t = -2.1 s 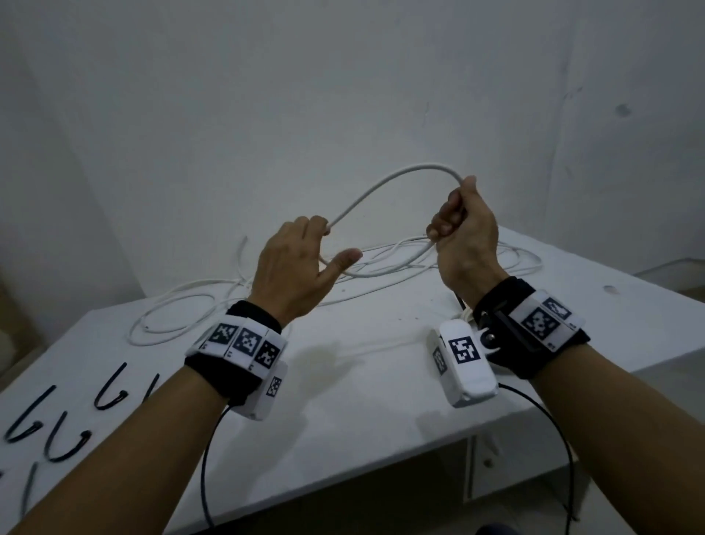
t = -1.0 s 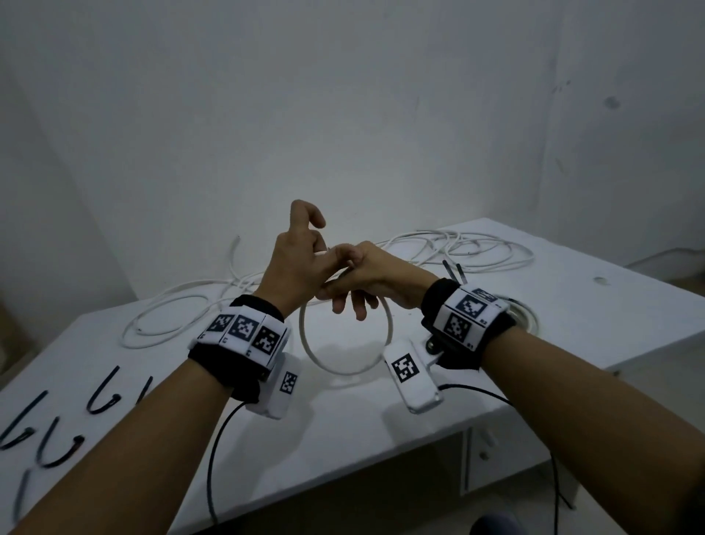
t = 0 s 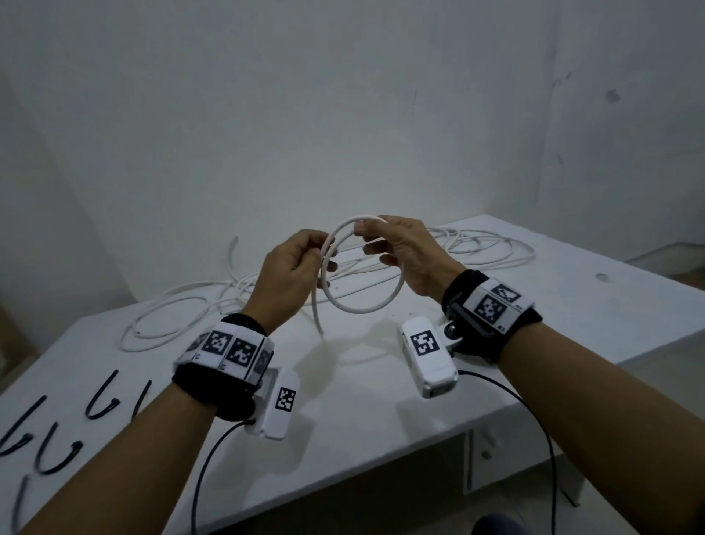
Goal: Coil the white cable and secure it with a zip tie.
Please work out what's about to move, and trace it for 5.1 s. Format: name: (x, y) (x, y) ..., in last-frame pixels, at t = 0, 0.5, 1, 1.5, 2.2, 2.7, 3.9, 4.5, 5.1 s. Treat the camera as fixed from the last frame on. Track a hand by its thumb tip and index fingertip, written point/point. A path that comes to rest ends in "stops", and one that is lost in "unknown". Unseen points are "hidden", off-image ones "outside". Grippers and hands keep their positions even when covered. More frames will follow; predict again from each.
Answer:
short white cable: (361, 266) (363, 265) (335, 222) (277, 226) (345, 300) (354, 308) (362, 318) (369, 333) (320, 286)
left hand: (314, 247)/(333, 245) (335, 233)/(337, 243) (291, 192)/(297, 197) (219, 197)/(224, 203) (321, 257)/(321, 271) (332, 257)/(326, 269) (345, 295)/(330, 279) (347, 283)/(355, 295) (273, 257)/(264, 268)
right hand: (354, 227)/(351, 229) (357, 227)/(354, 228) (368, 274)/(352, 300) (381, 262)/(384, 252) (348, 244)/(344, 262) (348, 247)/(351, 271) (355, 254)/(362, 279) (342, 268)/(353, 289) (378, 297)/(392, 302)

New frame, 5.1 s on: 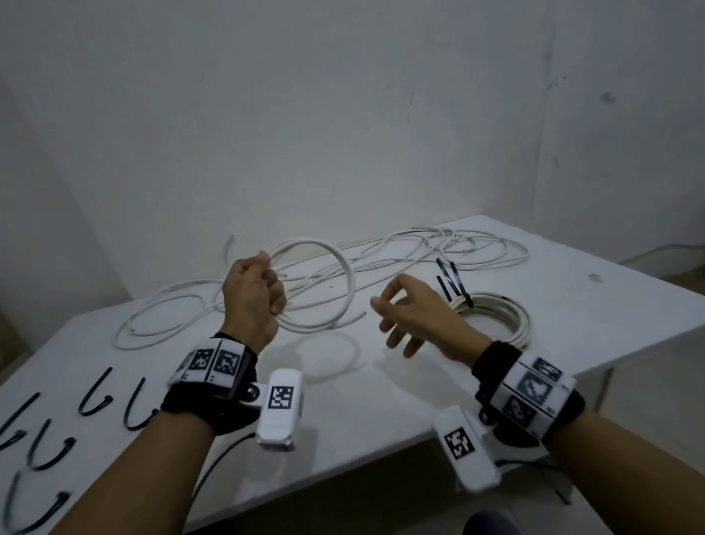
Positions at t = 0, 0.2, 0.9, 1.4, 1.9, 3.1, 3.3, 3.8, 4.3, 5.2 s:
short white cable: (312, 285) (318, 280) (319, 303) (306, 343) (256, 378) (61, 414) (56, 418) (164, 374) (312, 336) (344, 325)
black zip tie: (133, 409) (133, 409) (133, 409) (133, 409) (133, 409) (133, 409) (139, 410) (239, 286) (316, 305) (366, 288)
left hand: (265, 255)/(256, 266) (270, 254)/(265, 264) (276, 267)/(270, 280) (294, 280)/(291, 293) (259, 310)/(240, 324) (30, 353)/(3, 371) (25, 359)/outside (142, 320)/(127, 331) (306, 282)/(294, 291) (350, 277)/(353, 285)
right hand: (369, 296)/(383, 300) (355, 313)/(362, 317) (368, 320)/(355, 308) (306, 287)/(313, 305) (249, 312)/(257, 332) (155, 410)/(144, 396) (161, 417)/(160, 418) (240, 319)/(244, 325) (335, 325)/(333, 334) (373, 277)/(380, 273)

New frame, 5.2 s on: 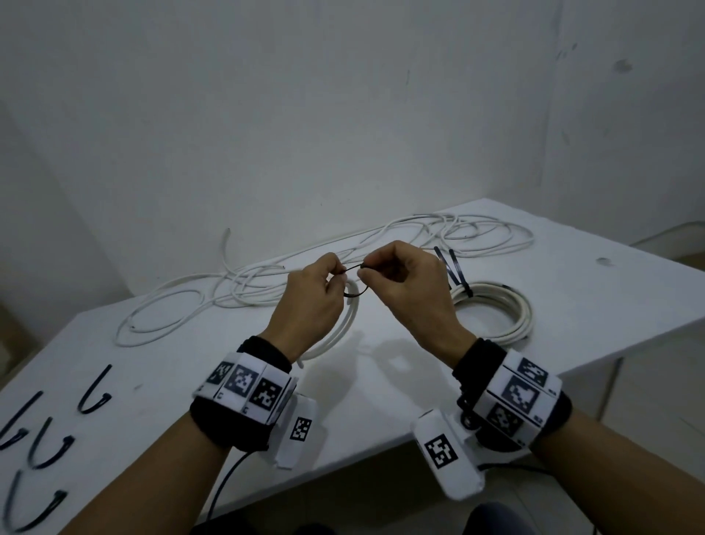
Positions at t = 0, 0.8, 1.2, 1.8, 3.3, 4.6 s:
short white cable: (334, 320) (338, 324) (336, 327) hidden hidden (372, 350)
black zip tie: (356, 281) (362, 285) (363, 289) (365, 292) (372, 301) (366, 253)
left hand: (339, 270)/(342, 279) (341, 270)/(345, 277) (340, 273)/(346, 280) (343, 280)/(346, 286) (361, 288)/(367, 296) (365, 282)/(365, 286)
right hand: (361, 270)/(367, 266) (373, 276)/(378, 277) (372, 279)/(377, 280) (375, 285)/(380, 285) (369, 291)/(373, 289) (354, 262)/(370, 270)

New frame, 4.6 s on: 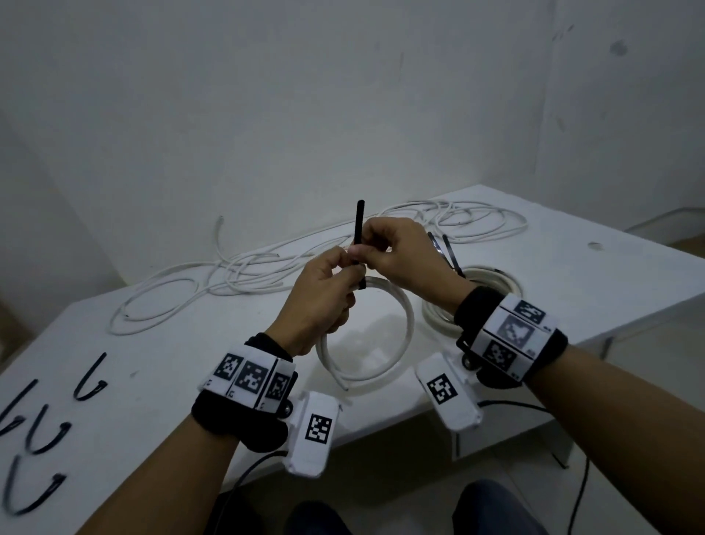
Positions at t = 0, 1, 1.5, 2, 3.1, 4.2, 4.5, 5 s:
short white cable: (366, 333) (366, 315) (370, 333) (368, 339) (356, 343) stops
black zip tie: (359, 237) (344, 239) (362, 274) (360, 288) (352, 285) stops
white cable: hidden hidden hidden hidden (341, 264) (327, 165) (335, 145) (320, 198)
left hand: (358, 266)/(358, 270) (334, 268)/(337, 272) (322, 352)/(338, 337) (326, 359)/(336, 350) (322, 268)/(312, 258) (250, 174)/(249, 187) (245, 164)/(254, 178) (237, 187)/(254, 199)
right hand: (347, 247)/(363, 254) (377, 273)/(378, 285) (385, 296)/(389, 309) (399, 313)/(401, 318) (367, 252)/(360, 253) (399, 165)/(414, 173) (412, 120)/(424, 144) (371, 193)/(363, 214)

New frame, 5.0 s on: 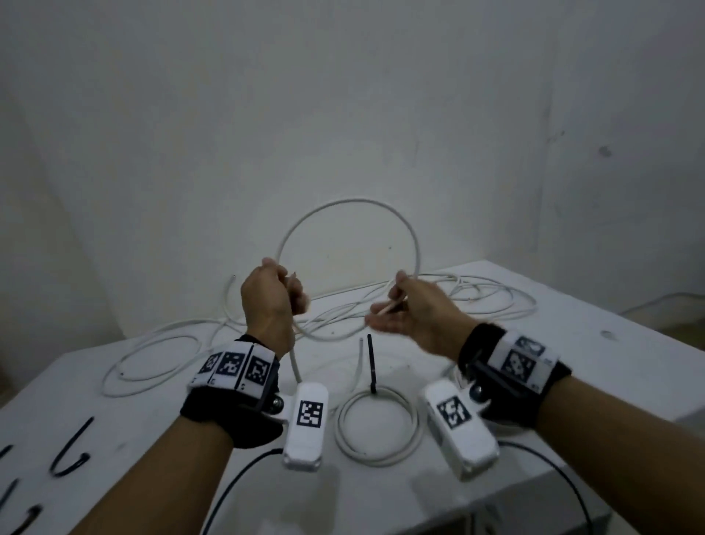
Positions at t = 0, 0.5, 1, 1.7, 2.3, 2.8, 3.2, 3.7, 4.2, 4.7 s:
white cable: (346, 276) (334, 328) (301, 348) (282, 361) (295, 359) (297, 359) (278, 338) (293, 351) (316, 349) (332, 354)
left hand: (267, 260)/(283, 273) (284, 264)/(291, 284) (259, 304)/(268, 320) (247, 270)/(264, 298) (267, 303)/(290, 325) (260, 301)/(273, 315) (227, 264)/(241, 281) (244, 277)/(256, 299) (293, 280)/(291, 304) (322, 292)/(311, 292)
right hand: (395, 274)/(387, 295) (307, 289)/(310, 296) (336, 260)/(328, 264) (230, 359)/(237, 365) (280, 315)/(282, 317) (278, 319)/(298, 336) (311, 407)/(364, 452) (330, 332)/(328, 334) (331, 287)/(321, 282) (339, 288)/(327, 284)

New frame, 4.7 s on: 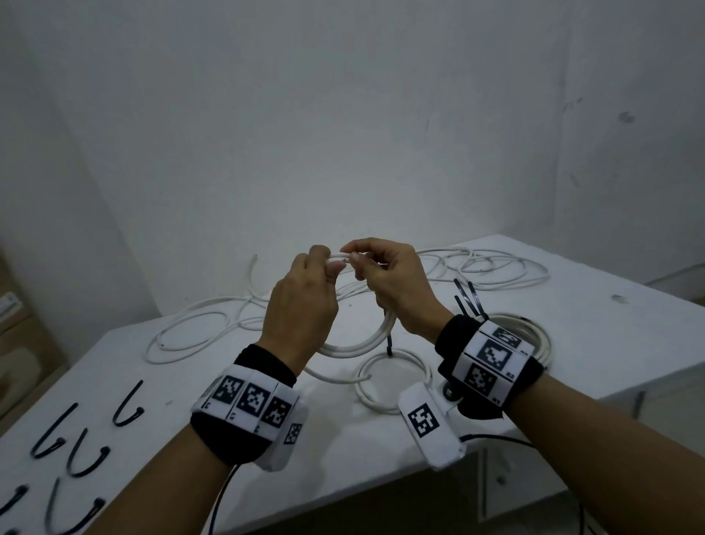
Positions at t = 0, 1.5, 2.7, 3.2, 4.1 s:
white cable: (350, 311) (329, 304) (348, 310) (344, 338) (338, 334)
left hand: (340, 255)/(329, 257) (289, 263)/(290, 279) (319, 271)/(315, 289) (334, 275)/(327, 297) (299, 281)/(320, 299)
right hand: (355, 252)/(344, 250) (361, 309)/(349, 300) (368, 290)/(361, 291) (347, 285)/(346, 276) (353, 284)/(348, 297)

